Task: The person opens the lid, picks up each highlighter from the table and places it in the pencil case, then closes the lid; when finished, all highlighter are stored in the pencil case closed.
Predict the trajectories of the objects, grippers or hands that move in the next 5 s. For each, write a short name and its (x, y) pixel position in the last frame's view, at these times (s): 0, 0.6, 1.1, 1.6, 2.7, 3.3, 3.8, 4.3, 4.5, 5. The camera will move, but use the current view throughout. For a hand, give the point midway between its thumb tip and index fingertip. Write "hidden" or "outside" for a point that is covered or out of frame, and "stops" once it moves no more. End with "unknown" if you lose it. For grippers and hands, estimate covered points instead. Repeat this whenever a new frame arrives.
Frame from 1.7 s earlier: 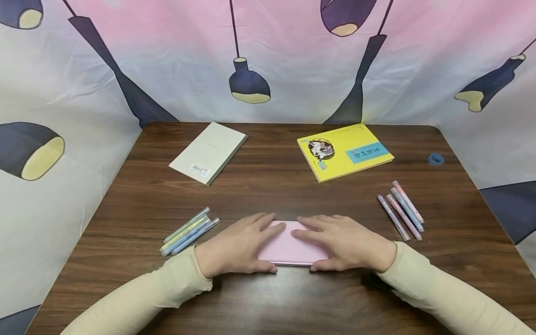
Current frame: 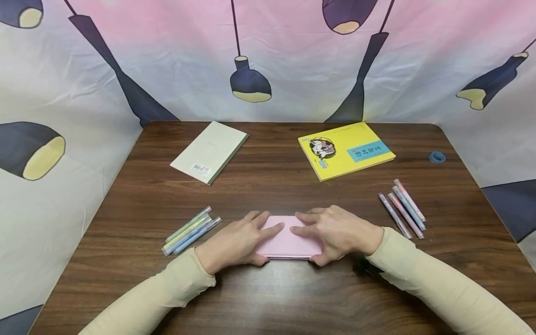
pink pencil case: (291, 237) (296, 239) (295, 237) (296, 226) (296, 219) stops
left hand: (269, 244) (268, 242) (256, 229) stops
right hand: (294, 246) (296, 242) (298, 225) (302, 195) (293, 179) (304, 176) (340, 183) (378, 204) (387, 211) (387, 215)

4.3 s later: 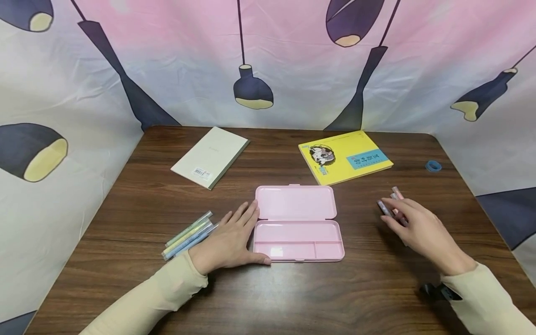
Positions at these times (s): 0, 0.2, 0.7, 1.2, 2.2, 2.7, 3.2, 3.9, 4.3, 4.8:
purple highlighter: (388, 213) (388, 213) (392, 220) (391, 219) (390, 217) (375, 208) (341, 207) (301, 220) (288, 226) (284, 226)
right hand: (377, 210) (386, 216) (386, 220) (385, 222) (387, 216) (372, 211) (337, 209) (296, 224) (280, 229) (275, 230)

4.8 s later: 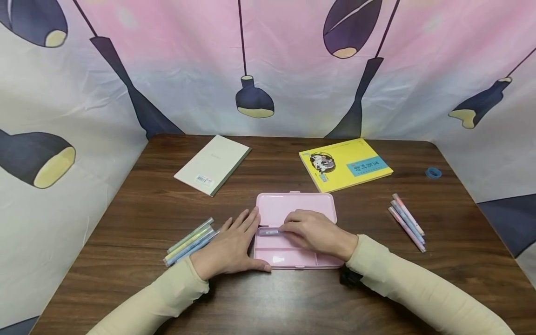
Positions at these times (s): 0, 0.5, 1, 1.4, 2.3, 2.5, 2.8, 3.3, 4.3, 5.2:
right hand: (276, 235) (276, 237) (276, 237) (279, 235) (357, 211) (381, 213) (398, 219) (405, 228) (400, 230) (401, 231)

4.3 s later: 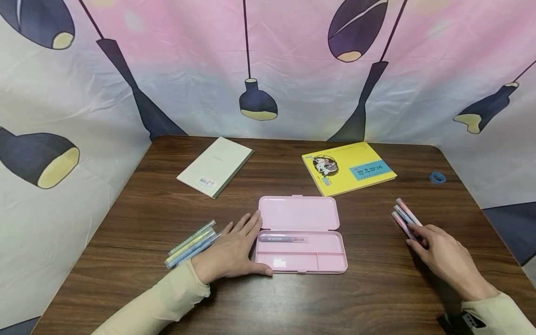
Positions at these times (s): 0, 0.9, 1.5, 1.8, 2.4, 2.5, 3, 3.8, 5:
pink highlighter: (408, 232) (408, 232) (409, 231) (405, 227) (384, 216) (377, 214) (342, 214) (287, 238) (287, 245)
right hand: (403, 235) (404, 236) (406, 234) (402, 230) (380, 218) (372, 216) (334, 216) (285, 242) (277, 248)

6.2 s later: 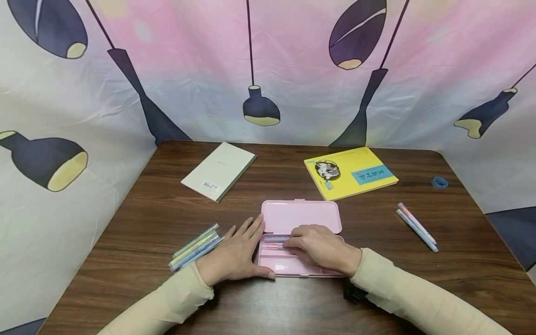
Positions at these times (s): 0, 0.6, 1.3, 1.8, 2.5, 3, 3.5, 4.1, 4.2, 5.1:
blue highlighter: (417, 231) (417, 231) (417, 231) (417, 231) (416, 229) (415, 229) (414, 228) (414, 228) (414, 228) (380, 215)
right hand: (280, 250) (317, 226) (399, 218) (413, 225) (410, 230) (408, 232) (408, 230) (407, 231) (408, 231) (373, 216)

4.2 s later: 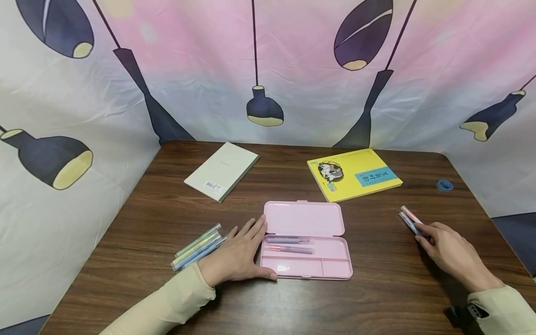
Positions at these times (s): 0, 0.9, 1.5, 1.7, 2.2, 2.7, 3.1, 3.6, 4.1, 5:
blue highlighter: (418, 231) (384, 217) (337, 220) (323, 223) (296, 241) (292, 251) stops
right hand: (412, 234) (376, 218) (325, 221) (312, 224) (288, 244) (283, 255) (283, 256) (283, 257) (284, 256) (348, 223)

